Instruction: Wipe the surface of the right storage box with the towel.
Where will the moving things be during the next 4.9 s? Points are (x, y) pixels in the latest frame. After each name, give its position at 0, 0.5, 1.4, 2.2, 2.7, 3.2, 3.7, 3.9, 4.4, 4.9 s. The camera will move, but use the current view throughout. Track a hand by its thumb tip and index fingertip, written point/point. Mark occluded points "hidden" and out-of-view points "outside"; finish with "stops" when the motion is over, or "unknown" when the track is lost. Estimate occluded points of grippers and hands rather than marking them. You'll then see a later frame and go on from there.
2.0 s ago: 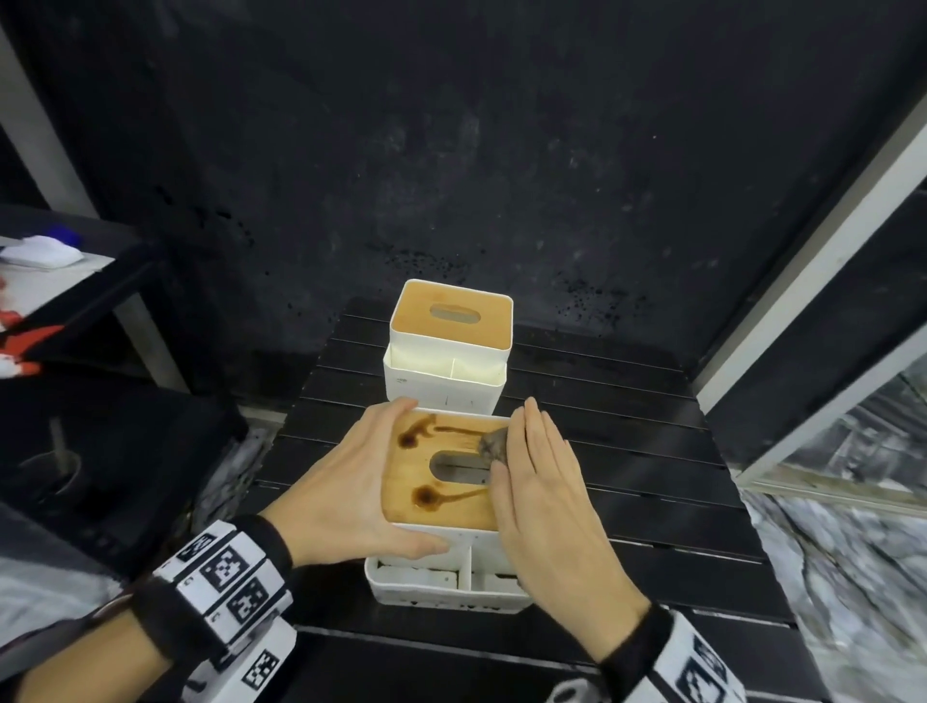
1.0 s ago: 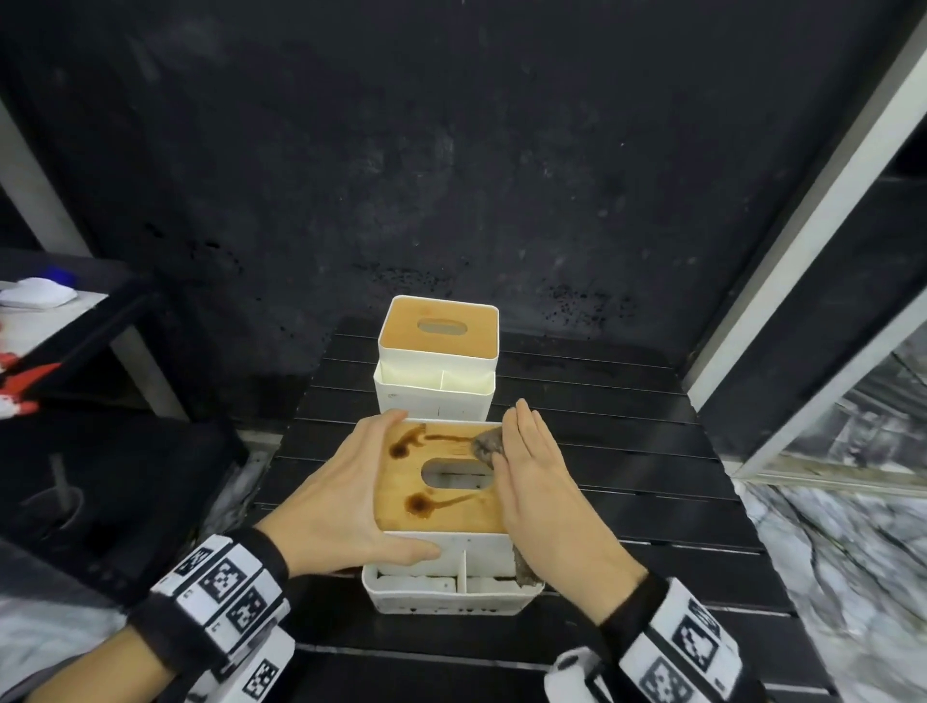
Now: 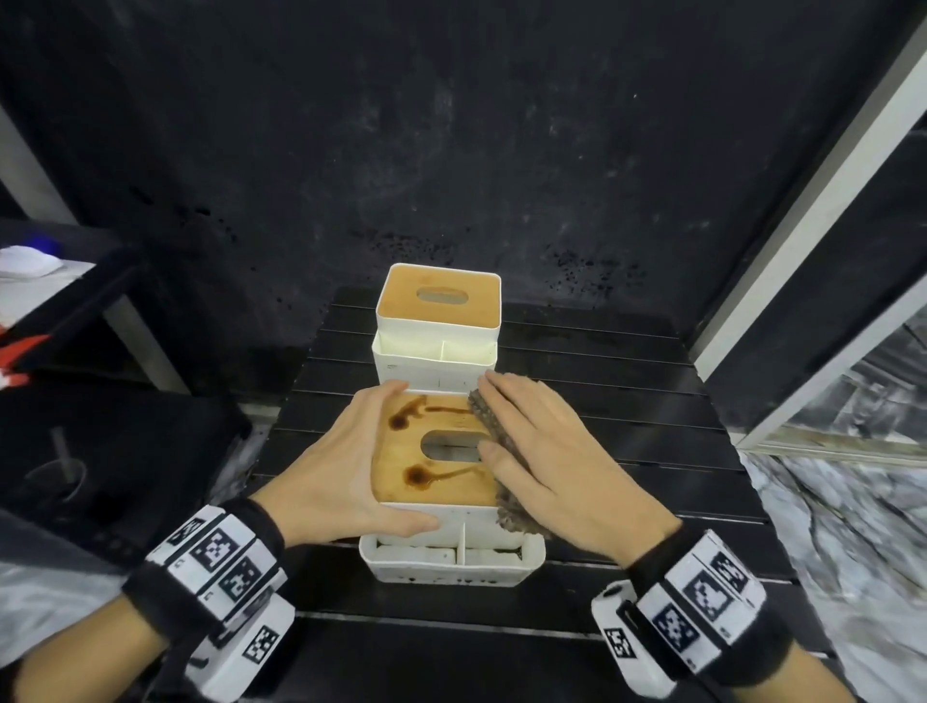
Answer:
white storage box with wooden lid: (448, 480) (438, 482) (443, 480) (447, 476) (445, 478) (443, 476) (444, 475) (445, 474) (454, 477) (439, 500)
gray-brown towel: (498, 452) (485, 450) (487, 448) (488, 444) (489, 447) (490, 458) (490, 452) (498, 446) (512, 445) (525, 457)
left hand: (435, 526)/(410, 381) (434, 525)/(411, 379) (436, 523)/(412, 376) (437, 519)/(414, 374) (438, 519)/(418, 376) (437, 517)/(417, 377) (435, 517)/(417, 376) (438, 520)/(418, 374) (438, 526)/(429, 383) (390, 508)/(446, 362)
right hand: (486, 444)/(484, 379) (450, 448)/(495, 379) (448, 441)/(504, 372) (453, 433)/(504, 365) (454, 450)/(505, 378) (459, 476)/(502, 390) (466, 452)/(501, 383) (483, 442)/(503, 406) (530, 461)/(527, 397) (527, 418)/(516, 385)

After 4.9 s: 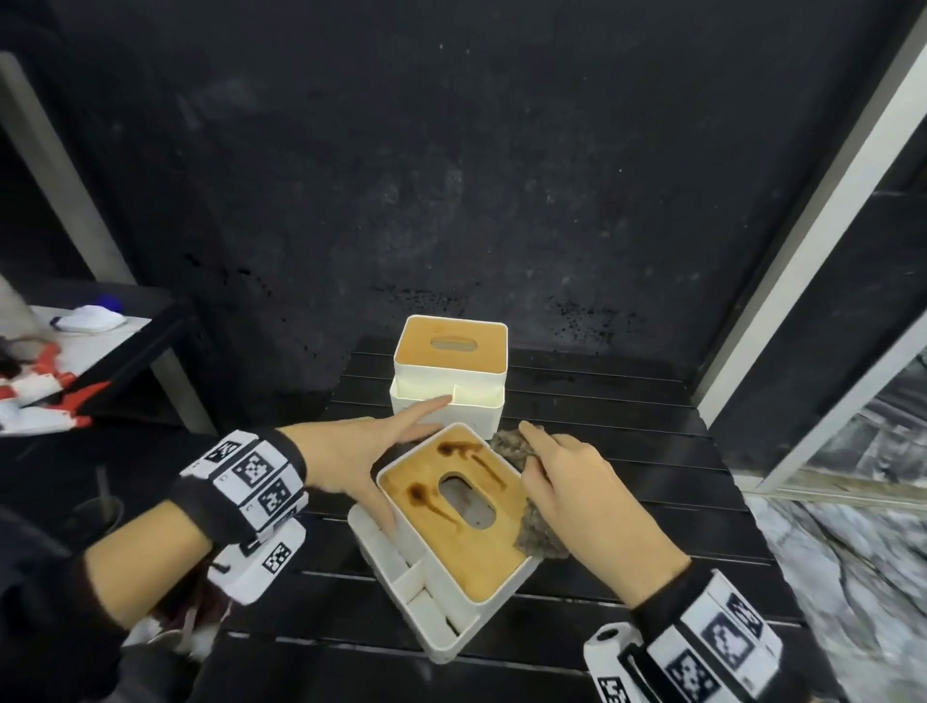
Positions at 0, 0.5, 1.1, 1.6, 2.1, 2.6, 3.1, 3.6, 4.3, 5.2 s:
gray-brown towel: (527, 493) (521, 519) (492, 491) (481, 490) (480, 486) (482, 486) (484, 490) (487, 496) (486, 489) (491, 485)
left hand: (404, 539)/(456, 405) (436, 480)/(432, 420) (453, 555)/(449, 428) (456, 549)/(449, 430) (458, 537)/(451, 432) (459, 537)/(449, 433) (461, 534)/(451, 433) (460, 534)/(449, 435) (465, 532)/(453, 433) (468, 533)/(458, 434)
right hand: (528, 456)/(519, 426) (524, 479)/(522, 436) (486, 469)/(486, 434) (464, 493)/(482, 425) (463, 481)/(489, 416) (457, 496)/(493, 419) (462, 501)/(493, 430) (463, 514)/(490, 439) (463, 487)/(491, 423) (468, 484)/(495, 420)

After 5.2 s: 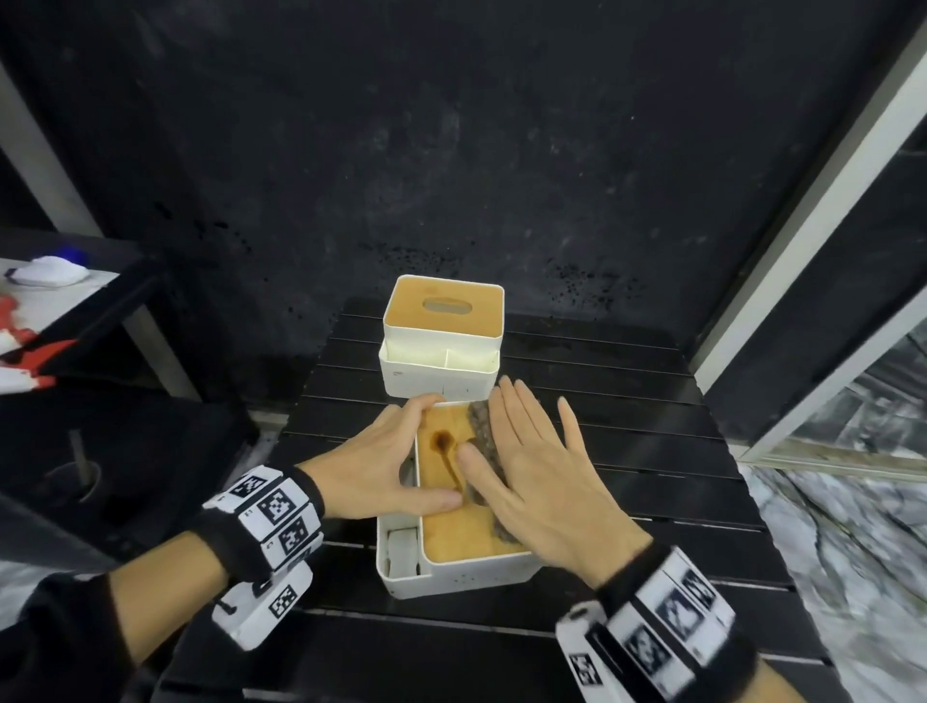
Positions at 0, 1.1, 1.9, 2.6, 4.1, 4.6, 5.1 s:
white storage box with wooden lid: (456, 493) (463, 493) (473, 495) (457, 468) stops
gray-brown towel: (487, 452) (498, 475) (510, 454) (547, 450) (491, 444) (493, 445) (499, 458)
left hand: (461, 500)/(452, 400) (466, 502)/(453, 399) (505, 576)/(451, 408) (393, 484)/(430, 412) (446, 546)/(447, 408) stops
right hand: (463, 451)/(491, 385) (477, 500)/(505, 412) (516, 463)/(519, 403) (542, 421)/(534, 385) (463, 460)/(493, 384) (462, 460)/(493, 386) (467, 486)/(500, 399)

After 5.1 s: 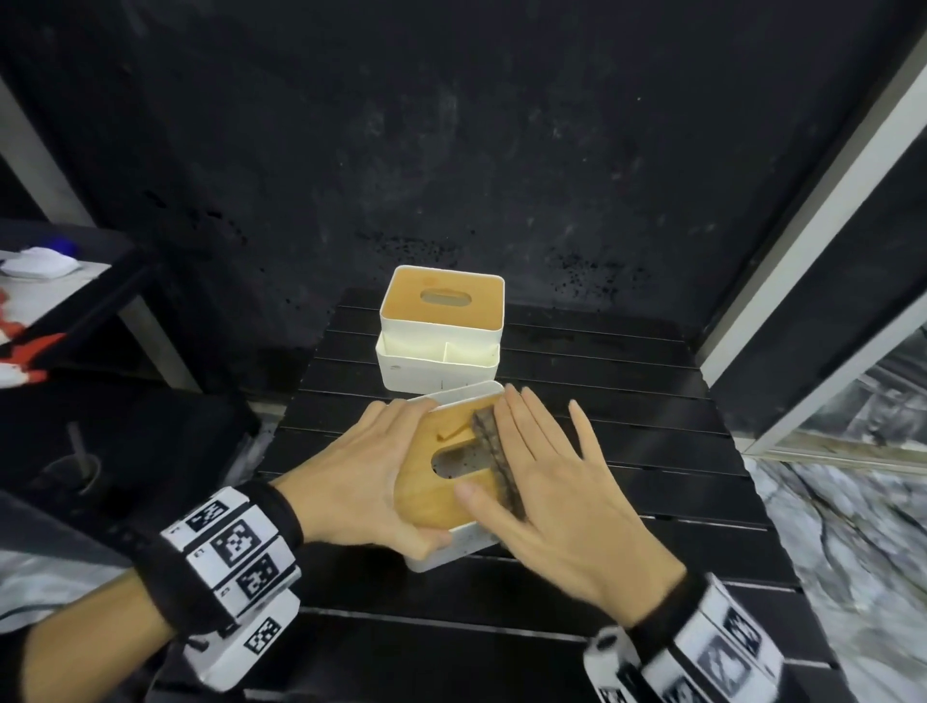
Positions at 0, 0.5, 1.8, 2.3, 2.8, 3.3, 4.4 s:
white storage box with wooden lid: (455, 473) (456, 476) (464, 480) (464, 482) (463, 480) (461, 481) (480, 487)
gray-brown towel: (497, 458) (499, 473) (501, 469) (498, 466) (496, 454) (494, 453) (533, 471)
left hand: (443, 546)/(446, 406) (445, 546)/(454, 408) (455, 547)/(462, 412) stops
right hand: (463, 487)/(499, 396) (458, 502)/(501, 402) (463, 487)/(505, 396) (459, 475)/(505, 392) (461, 458)/(498, 379) (460, 456)/(498, 376) (539, 496)/(543, 422)

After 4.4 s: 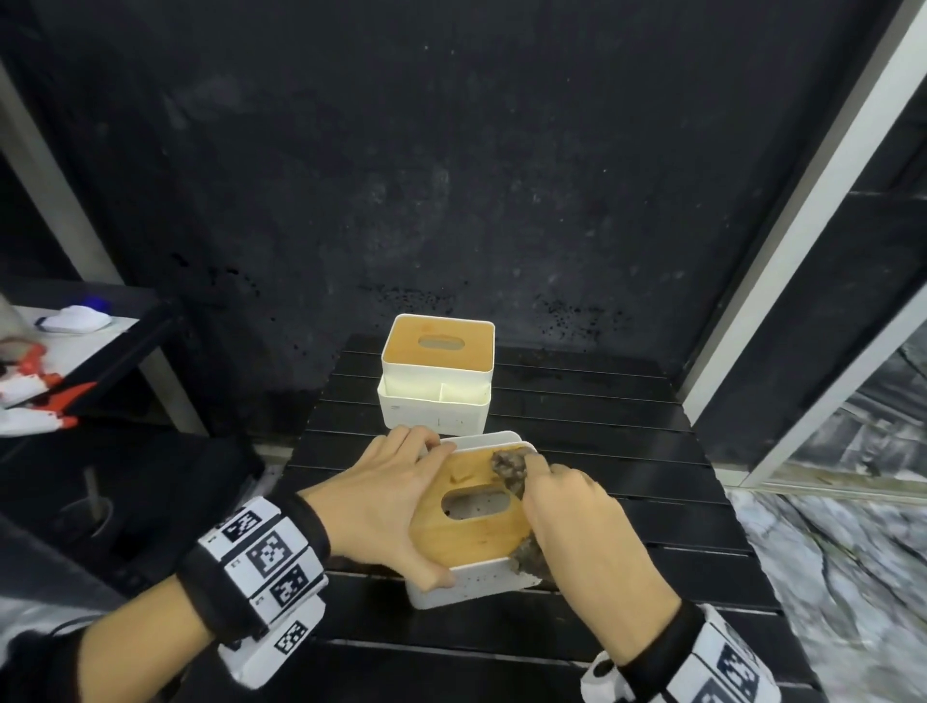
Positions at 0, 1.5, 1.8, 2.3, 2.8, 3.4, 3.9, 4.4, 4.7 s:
gray-brown towel: (520, 500) (478, 489) (492, 518) (481, 505) (477, 502) (473, 489) (475, 494) (479, 498) (469, 487)
left hand: (451, 581)/(459, 445) (454, 555)/(450, 427) (450, 559)/(444, 424) (451, 555)/(446, 423) stops
right hand: (526, 522)/(528, 454) (460, 504)/(465, 432) (466, 545)/(479, 453) (457, 528)/(475, 442) (451, 520)/(471, 437) (444, 508)/(466, 428) (452, 517)/(471, 437) (453, 525)/(474, 442) (442, 498)/(465, 425)

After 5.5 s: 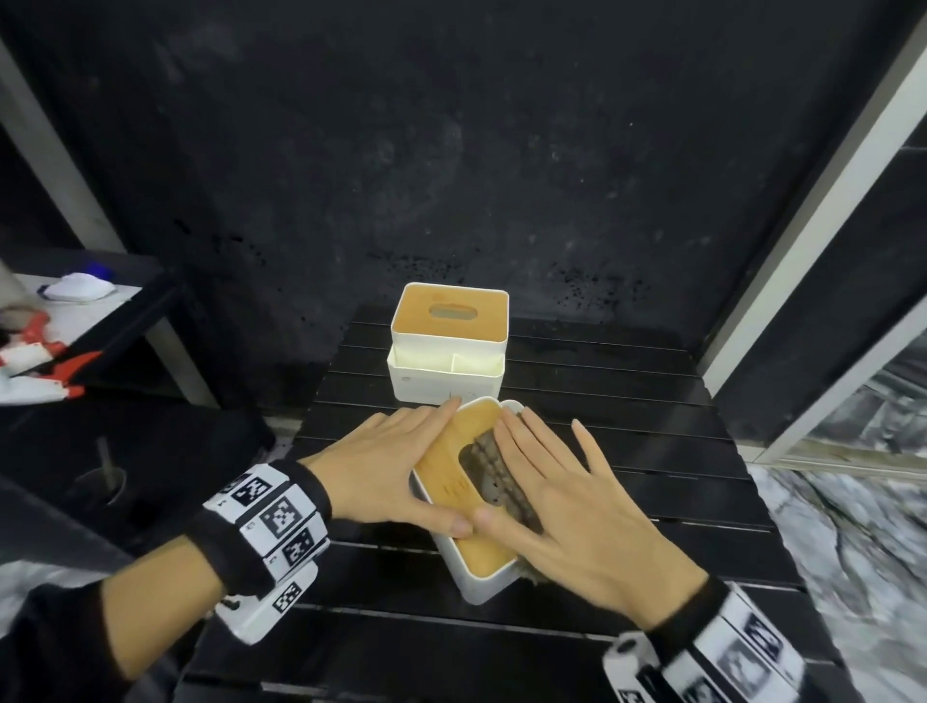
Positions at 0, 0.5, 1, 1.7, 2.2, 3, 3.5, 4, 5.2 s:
white storage box with wooden lid: (475, 496) (478, 498) (503, 499) (513, 487) (500, 480) (467, 477) (465, 472) (463, 467) (472, 475)
gray-brown towel: (503, 484) (510, 455) (562, 458) (612, 455) (591, 443) (513, 442) (514, 438) (509, 450) (505, 408)
left hand: (469, 524)/(463, 396) (468, 524)/(461, 393) (503, 492)/(487, 408) (571, 448)/(502, 368) (502, 424)/(495, 355) (457, 395)/(464, 360) (461, 395)/(465, 358) (446, 391)/(449, 354) (452, 395)/(456, 356)
right hand: (476, 509)/(496, 415) (504, 481)/(505, 418) (573, 441)/(556, 415) (621, 444)/(615, 410) (593, 432)/(588, 387) (495, 455)/(526, 370) (487, 455)/(531, 369) (475, 486)/(516, 381) (469, 414)/(510, 336)

